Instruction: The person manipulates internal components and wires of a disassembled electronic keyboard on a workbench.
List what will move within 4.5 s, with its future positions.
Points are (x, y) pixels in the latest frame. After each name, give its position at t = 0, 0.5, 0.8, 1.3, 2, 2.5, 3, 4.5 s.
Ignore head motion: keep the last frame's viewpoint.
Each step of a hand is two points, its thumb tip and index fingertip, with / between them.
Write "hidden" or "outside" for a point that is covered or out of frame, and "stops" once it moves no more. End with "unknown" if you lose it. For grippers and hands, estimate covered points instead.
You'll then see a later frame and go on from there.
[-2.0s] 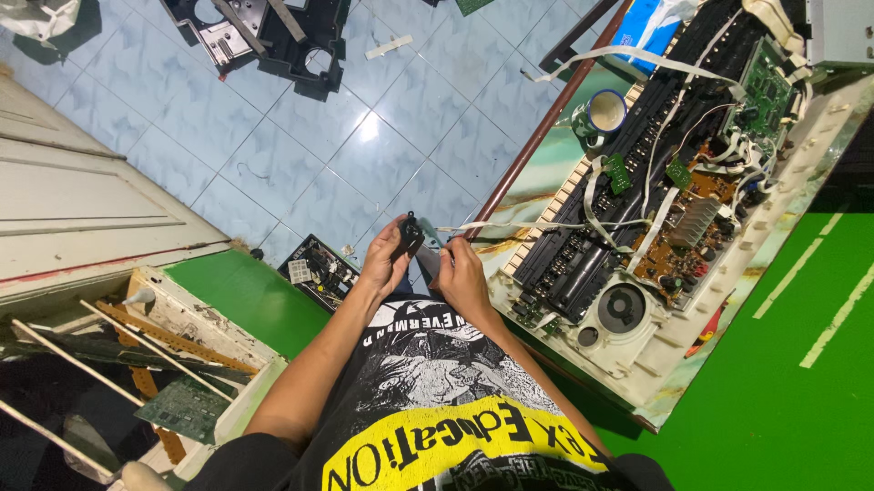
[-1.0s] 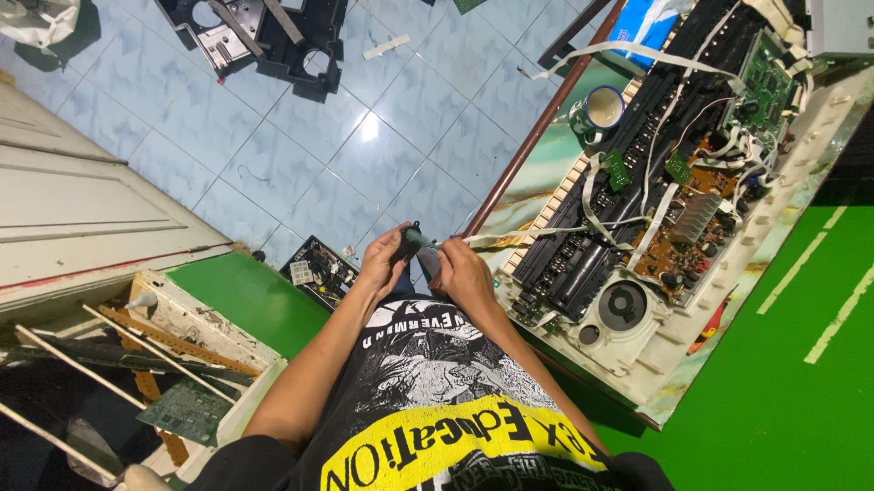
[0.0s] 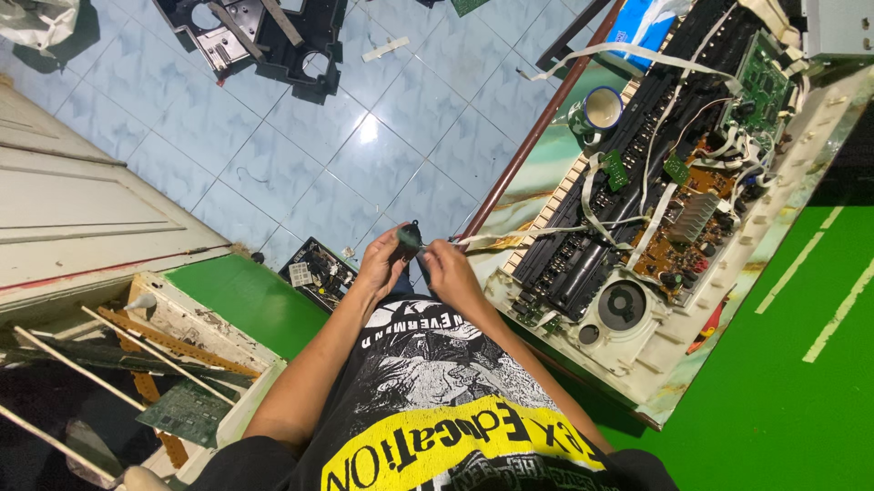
teal toothbrush: (434, 255) (452, 236) (451, 242) (444, 251) (440, 247) (451, 257) (440, 254) (457, 251)
left hand: (394, 232)/(408, 225) (398, 234)/(413, 230) (397, 234)/(412, 231) (394, 229)/(408, 213) (400, 234)/(409, 222) (399, 236)/(401, 226) (398, 233)/(404, 225) (412, 241)/(411, 225)
right hand: (430, 254)/(433, 252) (447, 237)/(450, 240) (448, 241)/(450, 242) (441, 246)/(443, 244) (438, 248)/(439, 245) (448, 254)/(451, 254) (442, 255)/(446, 253) (455, 251)/(456, 249)

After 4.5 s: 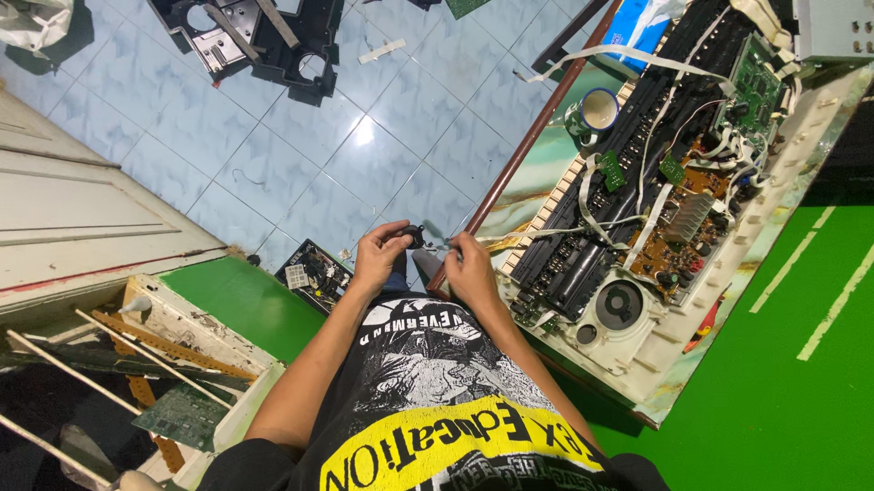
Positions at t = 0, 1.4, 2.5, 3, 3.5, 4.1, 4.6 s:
teal toothbrush: (453, 248) (443, 236) (459, 245) (456, 240) (456, 247) (433, 250) (449, 242)
left hand: (408, 239)/(407, 223) (417, 239)/(416, 216) (402, 238)/(401, 218) (398, 236)/(412, 228) (395, 236)/(412, 225) stops
right hand: (452, 249)/(453, 246) (429, 234)/(440, 238) (451, 243)/(452, 241) (449, 239)/(452, 237) (448, 236)/(452, 240) (429, 244)/(431, 244) (445, 240)/(445, 243)

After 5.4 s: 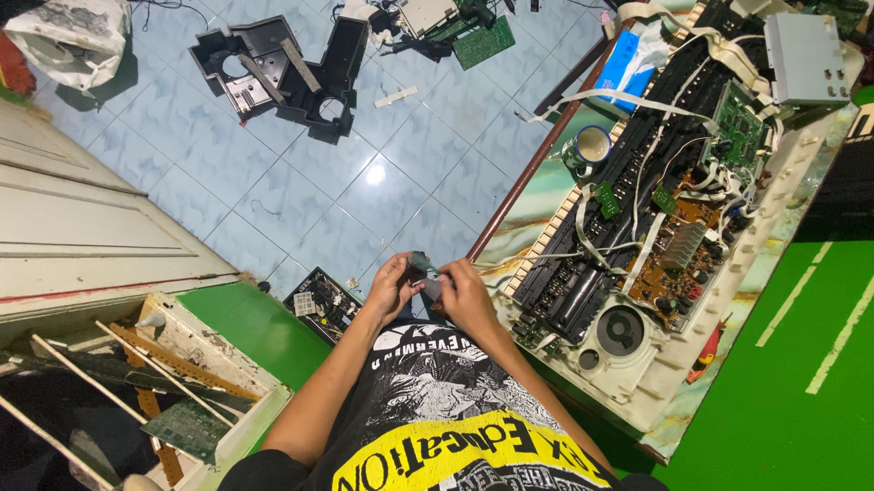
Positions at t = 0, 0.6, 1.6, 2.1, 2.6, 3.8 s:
small black speaker: (415, 267) (413, 268) (415, 267) (414, 265) (415, 265) (434, 269)
left hand: (401, 259)/(415, 257) (404, 257)/(417, 254) (403, 256)/(417, 253) (401, 256)/(419, 253) (407, 260)/(415, 251) (430, 276)/(428, 250)
right hand: (445, 277)/(446, 273) (448, 274)/(448, 271) (444, 278)/(447, 275) (437, 289)/(440, 286) (443, 280)/(447, 277) (463, 283)/(463, 278)

